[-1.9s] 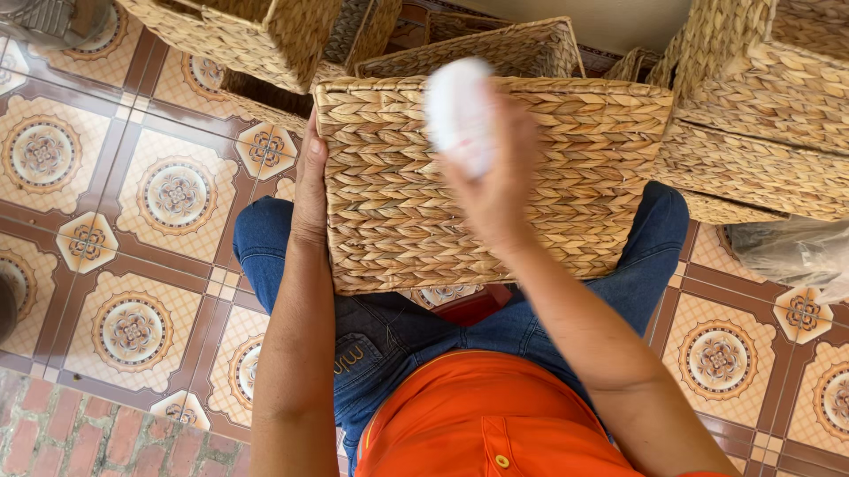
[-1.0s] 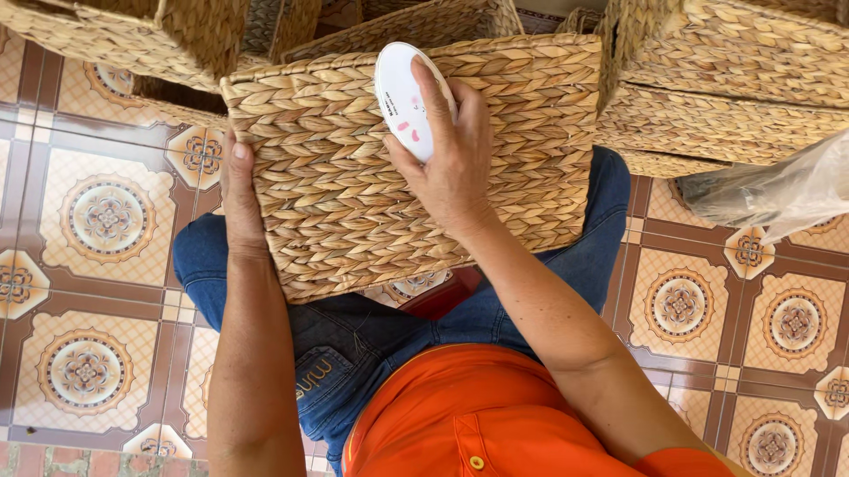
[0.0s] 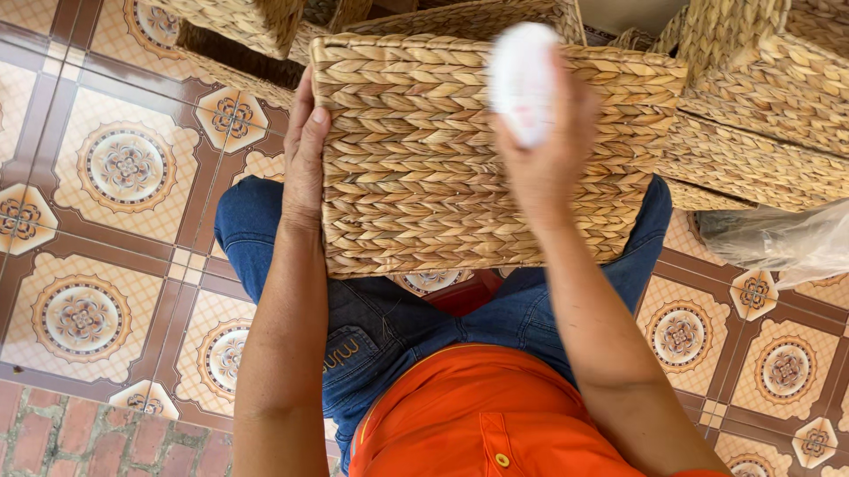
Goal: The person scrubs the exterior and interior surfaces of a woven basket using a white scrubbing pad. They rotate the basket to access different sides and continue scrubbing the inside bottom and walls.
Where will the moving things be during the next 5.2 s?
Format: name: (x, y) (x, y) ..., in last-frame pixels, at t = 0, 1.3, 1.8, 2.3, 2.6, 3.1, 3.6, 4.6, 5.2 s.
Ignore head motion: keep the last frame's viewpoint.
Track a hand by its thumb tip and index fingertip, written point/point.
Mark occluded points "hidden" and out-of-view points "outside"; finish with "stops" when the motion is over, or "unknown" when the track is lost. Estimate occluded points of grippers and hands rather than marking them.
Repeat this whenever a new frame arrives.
white oval scrub brush: (525, 83) (475, 150) (639, 143) (447, 147) (522, 147) (499, 171) (392, 211) (548, 209) (464, 245)
rectangular woven basket: (488, 156) (473, 157) (482, 165) (501, 172) (501, 163) (504, 168) (498, 165) (489, 162) (488, 164)
left hand: (321, 115)/(314, 68) (326, 114)/(311, 65) (335, 112)/(319, 61) (316, 120)/(326, 85) (306, 115)/(311, 80) (354, 170)/(302, 121) (359, 174)/(306, 126) (363, 171)/(331, 128) (362, 173)/(331, 131)
right hand: (490, 120)/(553, 61) (457, 181)/(514, 131) (595, 160)/(681, 124) (430, 185)/(466, 118) (486, 168)/(545, 124) (478, 198)/(523, 150) (393, 238)/(415, 185) (523, 231)/(572, 191) (453, 270)/(488, 226)

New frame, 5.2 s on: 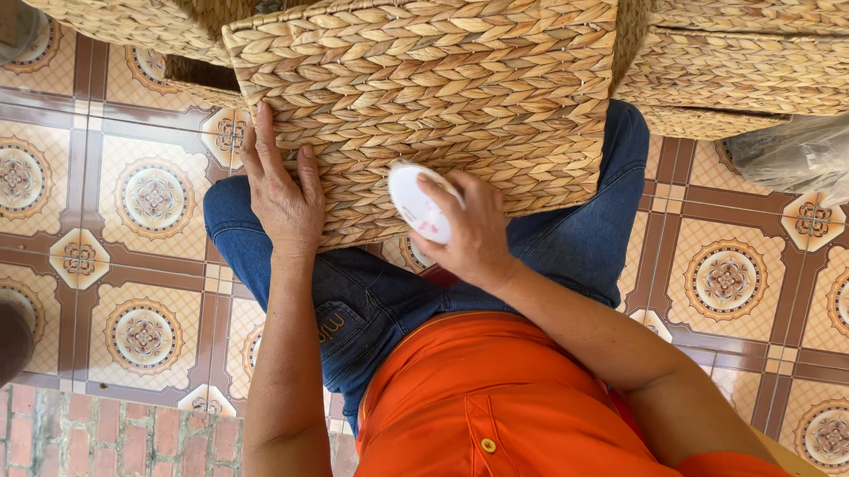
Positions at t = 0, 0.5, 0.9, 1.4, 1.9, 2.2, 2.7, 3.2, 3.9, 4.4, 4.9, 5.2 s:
white oval scrub brush: (423, 203) (530, 178) (386, 200) (325, 211) (358, 209) (363, 146) (263, 76) (349, 9) (260, 113) (404, 177) (451, 206) (313, 234)
rectangular woven basket: (427, 113) (436, 110) (434, 112) (433, 112) (433, 112) (452, 104) (458, 101) (452, 100) (454, 91) (454, 105) (461, 109) (462, 109)
left hand: (304, 145)/(258, 105) (297, 142)/(261, 105) (272, 149)/(254, 112) (294, 184)/(266, 136) (377, 236)/(349, 185) (397, 169)/(342, 121) (318, 85)/(247, 50) (392, 39)/outside (318, 120)/(248, 91) (419, 200)/(389, 154) (459, 232)/(436, 190) (355, 243)/(310, 213)
right hand: (420, 231)/(440, 178) (506, 207)/(545, 158) (387, 237)/(380, 180) (344, 245)/(318, 184) (583, 33)/outside (591, 9)/outside (584, 10)/outside (588, 8)/outside (596, 5)/outside (597, 10)/outside (605, 16)/outside (602, 11)/outside

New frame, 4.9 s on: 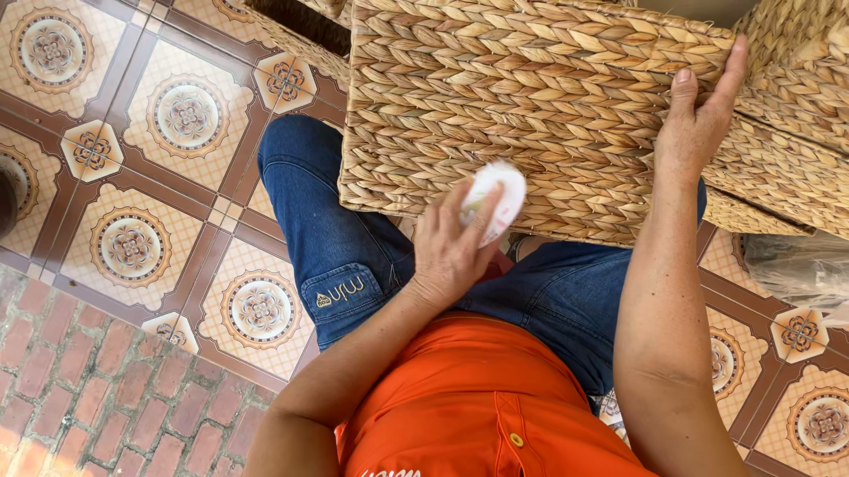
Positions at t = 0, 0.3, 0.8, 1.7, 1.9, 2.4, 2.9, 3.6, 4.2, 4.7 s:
white oval scrub brush: (492, 203) (357, 187) (459, 170) outside (542, 17) outside (601, 44) (601, 145) (471, 137) (346, 154)
rectangular woven basket: (528, 117) (529, 117) (524, 113) (535, 99) (528, 99) (525, 103) (523, 98) (524, 99) (526, 106) (528, 108)
left hand: (489, 230)/(486, 182) (390, 209)/(363, 166) (464, 194)/(456, 145) (402, 10)/outside (545, 65)/outside (513, 12)/outside (589, 86)/(600, 14) (582, 176)/(601, 114) (480, 168)/(466, 112) (388, 176)/(352, 131)
right hand: (686, 75)/(743, 41) (685, 69)/(740, 42) (683, 63)/(741, 33) (684, 58)/(746, 25) (700, 56)/(743, 22) (715, 59)/(733, 24) (717, 61)/(732, 25) (703, 59)/(731, 23) (701, 67)/(734, 26) (707, 61)/(737, 27)

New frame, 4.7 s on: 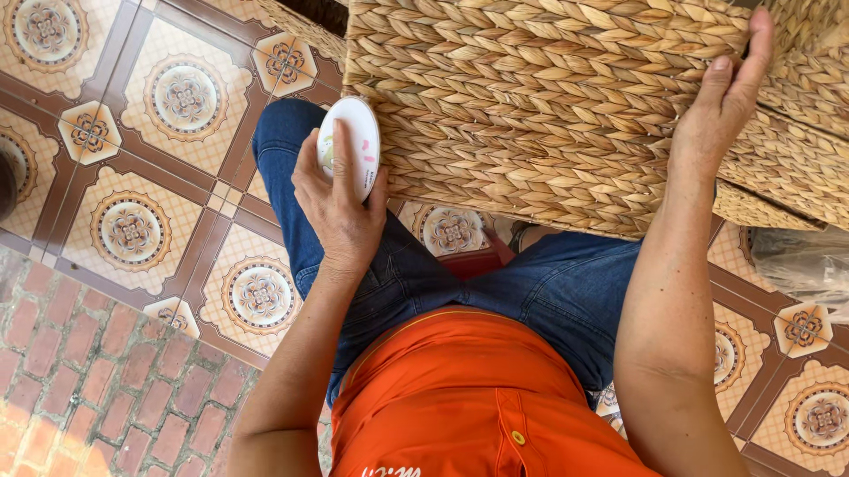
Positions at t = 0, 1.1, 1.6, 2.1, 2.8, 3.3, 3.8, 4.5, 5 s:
white oval scrub brush: (349, 148) (668, 101) (551, 1) (703, 40) (570, 71) (354, 75) (570, 175) (482, 75) (505, 31)
rectangular woven basket: (537, 103) (517, 104) (517, 99) (519, 98) (523, 96) (527, 103) (529, 101) (521, 99) (522, 99)
left hand: (392, 172)/(355, 125) (645, 137)/(677, 69) (567, 46)/outside (676, 85)/(717, 3) (565, 108)/(569, 44) (401, 108)/(357, 52) (561, 210)/(574, 154) (483, 106)/(466, 43) (512, 69)/outside
right hand: (726, 56)/(760, 21) (736, 63)/(768, 13) (733, 67)/(754, 24) (731, 68)/(755, 27) (718, 63)/(745, 20) (719, 68)/(743, 27) stops

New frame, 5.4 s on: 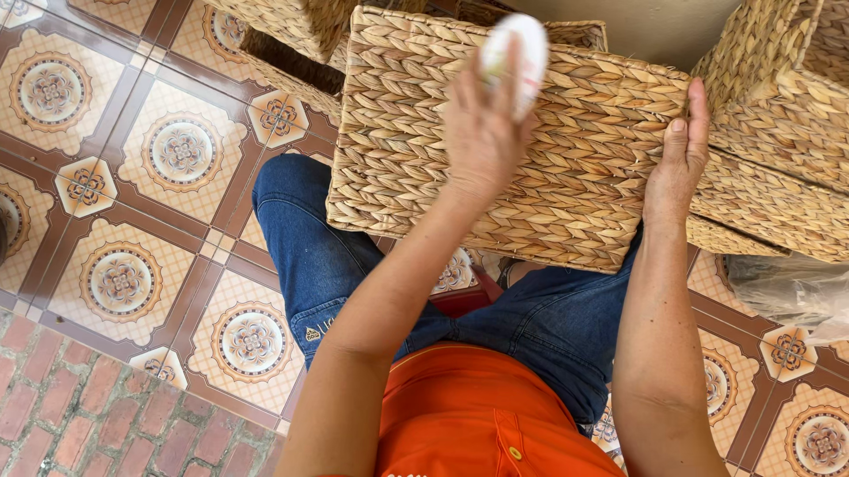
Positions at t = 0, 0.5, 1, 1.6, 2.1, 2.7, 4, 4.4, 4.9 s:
white oval scrub brush: (513, 66) (441, 81) (394, 95) (428, 128) (376, 137) (381, 188) (439, 196) (448, 145) (521, 67)
left hand: (514, 104)/(494, 41) (467, 109)/(433, 57) (430, 123)/(386, 77) (453, 152)/(419, 109) (412, 169)/(370, 125) (413, 213)/(376, 171) (452, 218)/(428, 174) (461, 175)/(439, 125) (538, 104)/(520, 49)

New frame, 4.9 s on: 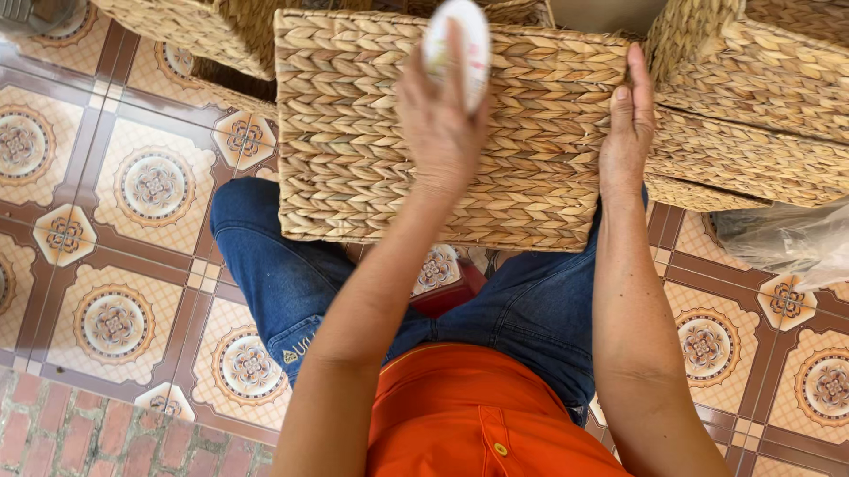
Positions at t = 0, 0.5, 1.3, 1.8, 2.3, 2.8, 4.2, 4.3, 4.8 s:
white oval scrub brush: (456, 53) (528, 52) (587, 191) (465, 197) (330, 117) (265, 112) (229, 127) (210, 134) (223, 125)
rectangular woven basket: (448, 133) (442, 135) (450, 130) (452, 133) (459, 132) (460, 126) (457, 182) (459, 178) (444, 155)
left hand: (483, 88)/(449, 35) (550, 88)/(532, 25) (575, 222)/(582, 166) (483, 228)/(466, 181) (348, 150)/(292, 108) (245, 102)/(264, 98) (198, 148)/(246, 105) (182, 161)/(236, 116) (182, 144)/(226, 107)
right hand: (621, 87)/(634, 51) (623, 92)/(634, 58) (629, 95)/(641, 60) (626, 101)/(637, 63) (630, 94)/(635, 64) (628, 118)/(607, 115) (692, 120)/(638, 123) (720, 135)/(660, 139) (647, 147)/(639, 101)

